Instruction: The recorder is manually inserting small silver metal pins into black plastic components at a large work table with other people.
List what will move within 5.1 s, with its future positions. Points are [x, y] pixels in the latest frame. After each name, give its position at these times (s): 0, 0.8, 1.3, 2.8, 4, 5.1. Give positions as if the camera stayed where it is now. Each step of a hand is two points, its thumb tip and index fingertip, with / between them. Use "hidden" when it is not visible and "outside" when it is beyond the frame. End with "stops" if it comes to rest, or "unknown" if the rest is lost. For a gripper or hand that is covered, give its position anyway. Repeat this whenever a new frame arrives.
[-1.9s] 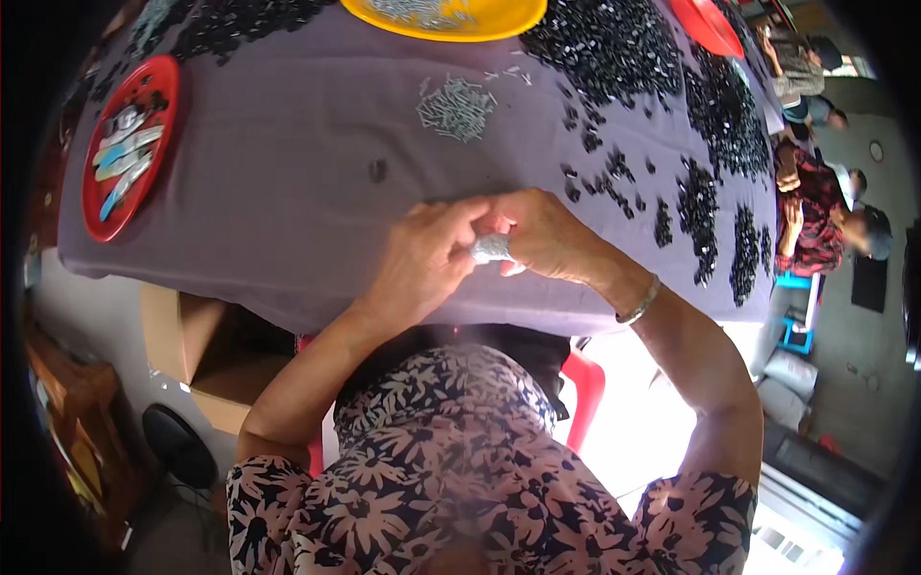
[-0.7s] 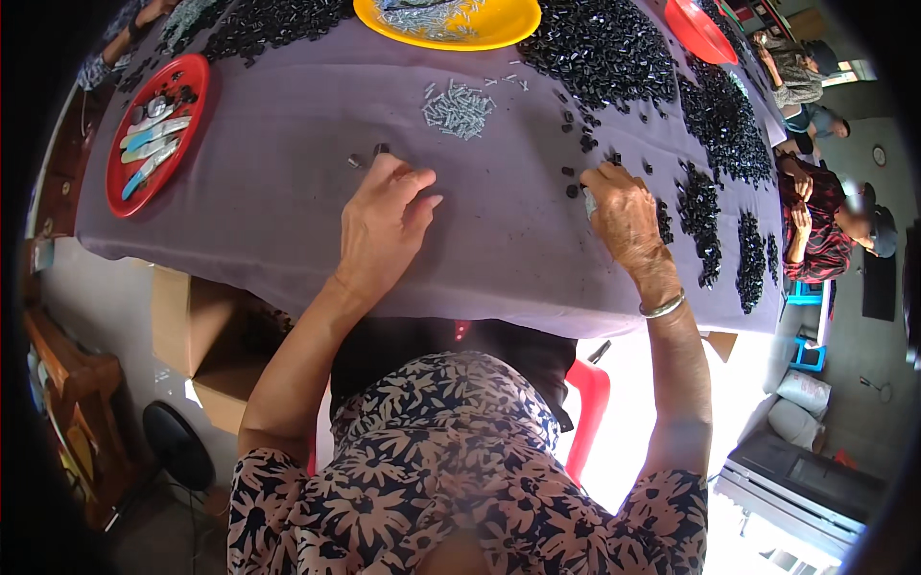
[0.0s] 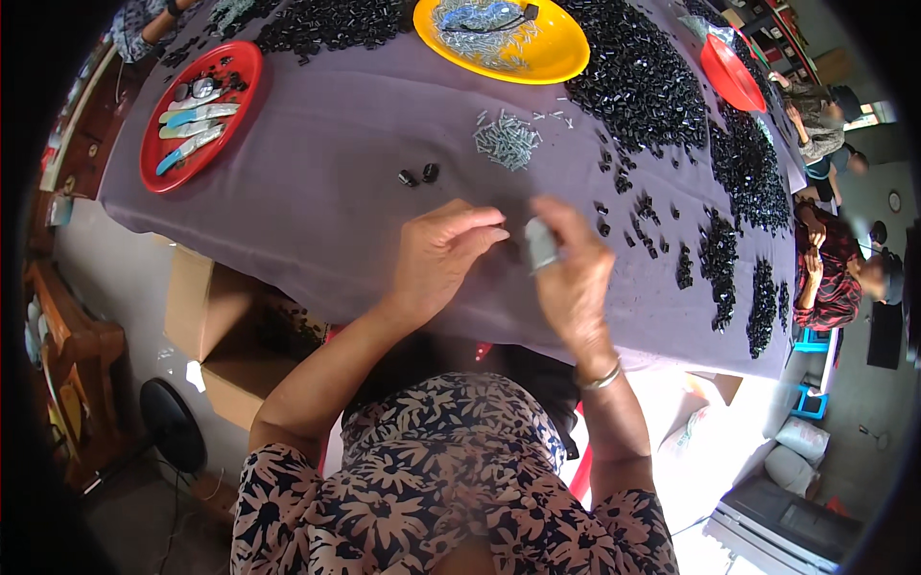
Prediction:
small black plastic component: hidden [508, 253] [508, 248] [506, 242] [527, 262] [527, 262]
small black plastic cap: hidden hidden hidden [608, 229] [609, 232] [530, 262]
silver metal pin: hidden hidden [533, 207] [511, 240] [532, 262] hidden
left hand: [499, 242]/[505, 224] [503, 260]/[505, 250] [502, 251]/[504, 243] [505, 248]/[500, 241] [521, 267]/[523, 256] [523, 267]/[522, 262]
right hand: [528, 227]/[531, 207] [554, 141]/[555, 129] [535, 214]/[536, 204] [519, 247]/[521, 234] [607, 234]/[614, 223] [541, 266]/[543, 255]

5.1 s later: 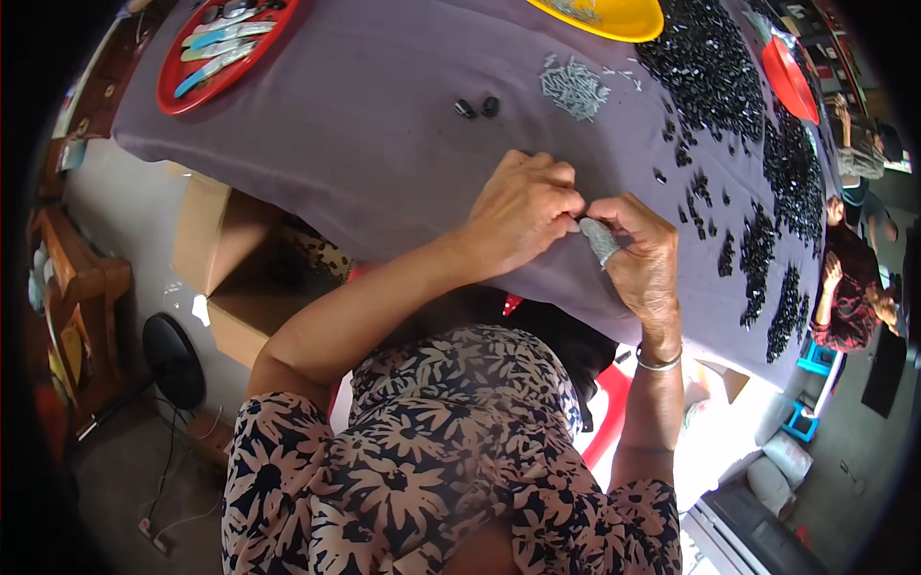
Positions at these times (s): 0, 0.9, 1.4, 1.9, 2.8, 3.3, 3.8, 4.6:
small black plastic component: [577, 218] hidden hidden hidden [429, 110] stops
left hand: [570, 224]/[570, 218] [565, 238]/[572, 224] [551, 190]/[552, 177] [504, 127]/[516, 105] [569, 210]/[578, 189] [573, 192]/[580, 183] [570, 193]/[570, 193] [553, 230]/[575, 218]
right hand: [590, 225]/[595, 214] [570, 232]/[587, 229] [584, 239]/[588, 232] [641, 244]/[646, 241] [624, 178]/[623, 166] [579, 207]/[605, 183] [652, 127]/[649, 117] [639, 114]/[636, 110]

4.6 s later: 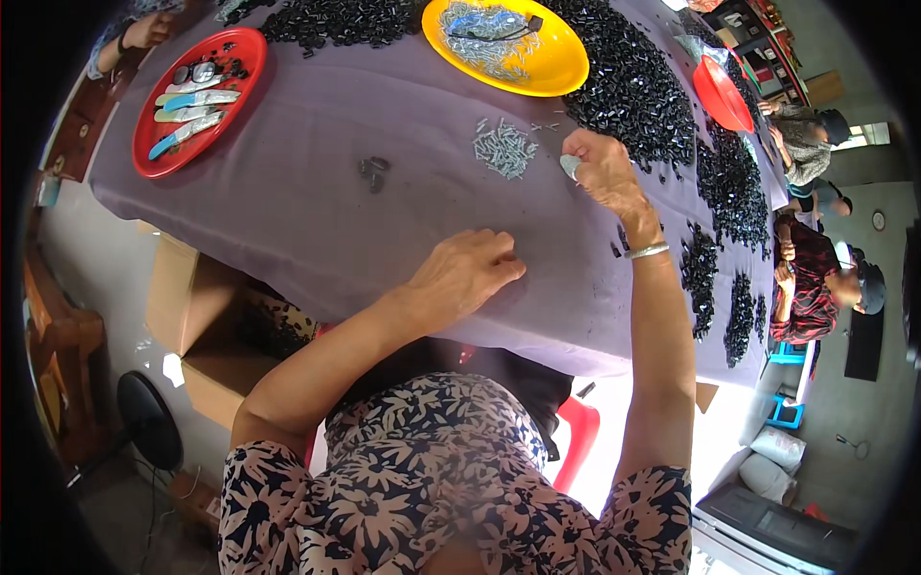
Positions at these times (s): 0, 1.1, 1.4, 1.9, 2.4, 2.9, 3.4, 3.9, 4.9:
small black plastic component: hidden [509, 253] [510, 255] [521, 228] [533, 201] hidden hidden hidden hidden
left hand: [496, 281]/[514, 268] [502, 258]/[505, 252] [501, 257]/[503, 250] [501, 250]/[500, 246] [533, 215]/[531, 193] [542, 217]/[545, 201] [522, 238]/[532, 181] [508, 245]/[519, 197] [513, 238]/[514, 182]
right hand: [571, 161]/[568, 158] [571, 190]/[566, 195] [579, 192]/[578, 185] [583, 172]/[586, 173] [543, 203]/[540, 200] [564, 210]/[548, 211] [540, 239]/[532, 234] [525, 243]/[519, 245] [536, 243]/[529, 240]

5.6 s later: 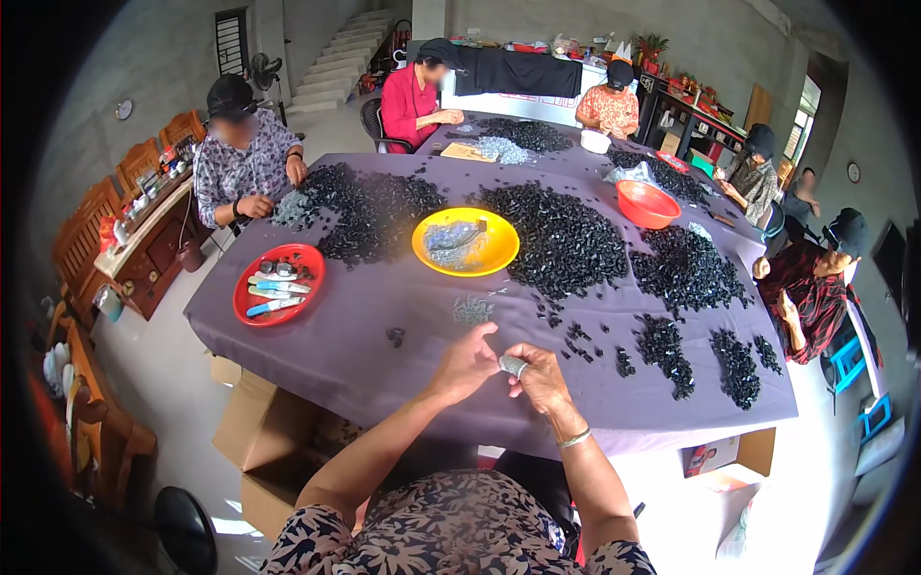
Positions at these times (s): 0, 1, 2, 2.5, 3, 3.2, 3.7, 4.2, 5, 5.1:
left hand: [496, 364]/[493, 330] [455, 332]/[456, 318] [473, 335]/[475, 313] [489, 347]/[501, 329] [487, 342]/[491, 320] [467, 334]/[468, 308] [454, 333]/[457, 309] [474, 346]/[480, 327] [458, 342]/[465, 318] [458, 337]/[465, 314]
right hand: [504, 361]/[501, 364] [533, 357]/[525, 351] [497, 358]/[492, 350] [497, 382]/[483, 365] [496, 381]/[482, 361] [497, 382]/[482, 362] [497, 375]/[487, 361] [497, 367]/[493, 357] [509, 357]/[509, 350] [509, 356]/[509, 350]

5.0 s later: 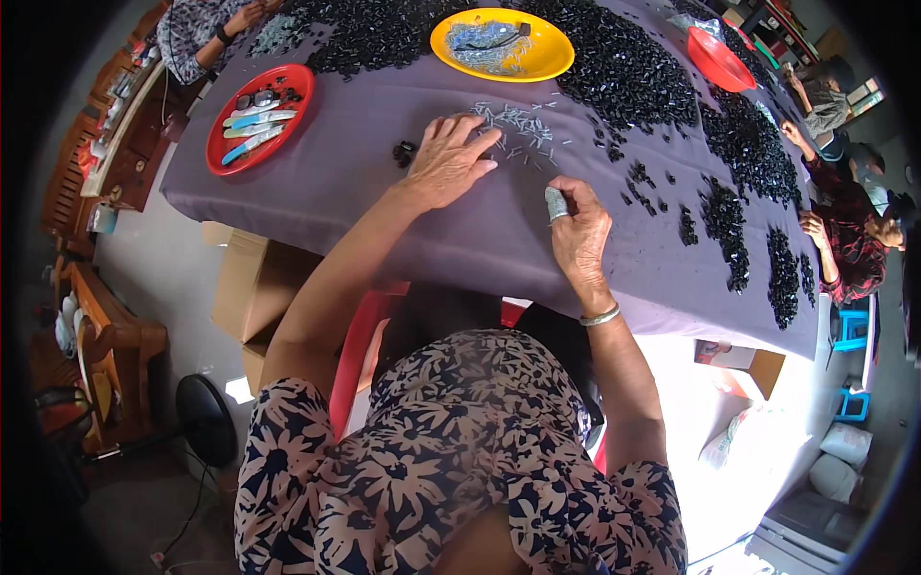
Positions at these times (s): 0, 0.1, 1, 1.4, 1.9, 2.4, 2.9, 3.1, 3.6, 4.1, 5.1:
small black plastic component: hidden hidden hidden hidden [508, 201] [525, 210] [530, 208] [529, 209] [525, 207] [527, 208] [530, 212]
silver metal pin: hidden hidden hidden [565, 195] [565, 195] [549, 201] [533, 207] [534, 207] hidden hidden [535, 212]
left hand: [487, 167]/[496, 138] [486, 161]/[497, 133] [480, 164]/[483, 141] [489, 223]/[494, 201] [511, 209]/[515, 202] [522, 216]/[522, 207] [531, 216]/[526, 211] [529, 215]/[525, 210] [523, 212]/[521, 202] [517, 212]/[520, 203] [527, 216]/[527, 208]
right hand: [552, 193]/[554, 184] [552, 192]/[554, 185] [562, 190]/[564, 178] [497, 228]/[490, 210] [576, 192]/[572, 175] [580, 196]/[576, 192] [536, 206]/[536, 201] [538, 206]/[536, 198] [536, 208]/[532, 197] [538, 210]/[532, 201] [676, 215]/[673, 207]

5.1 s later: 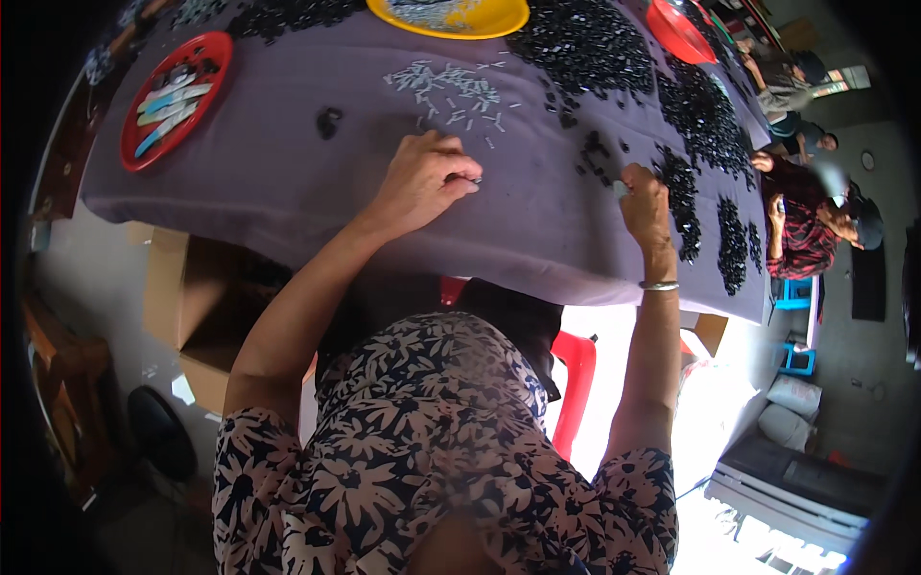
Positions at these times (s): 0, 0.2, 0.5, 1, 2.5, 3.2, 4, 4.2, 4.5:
small black plastic component: [475, 181] [478, 180] [478, 181] [478, 180] hidden hidden [322, 128] [314, 140] [314, 140]
small black plastic cap: hidden hidden [514, 179] [491, 176] hidden hidden hidden hidden hidden
left hand: [470, 186]/[471, 177] [473, 185]/[475, 180] [474, 186]/[475, 179] [475, 188]/[477, 181] [475, 194]/[476, 181] [460, 199]/[462, 186] [324, 140]/[317, 119] [409, 164]/[409, 140] [459, 202]/[463, 179]
right hand: [628, 184]/[626, 176] [600, 175]/[601, 170] [518, 178]/[516, 173] [500, 182]/[494, 163] [475, 188]/[491, 182] [469, 216]/[481, 217] [602, 182]/[604, 170] [595, 178]/[600, 168] [570, 168]/[578, 156]

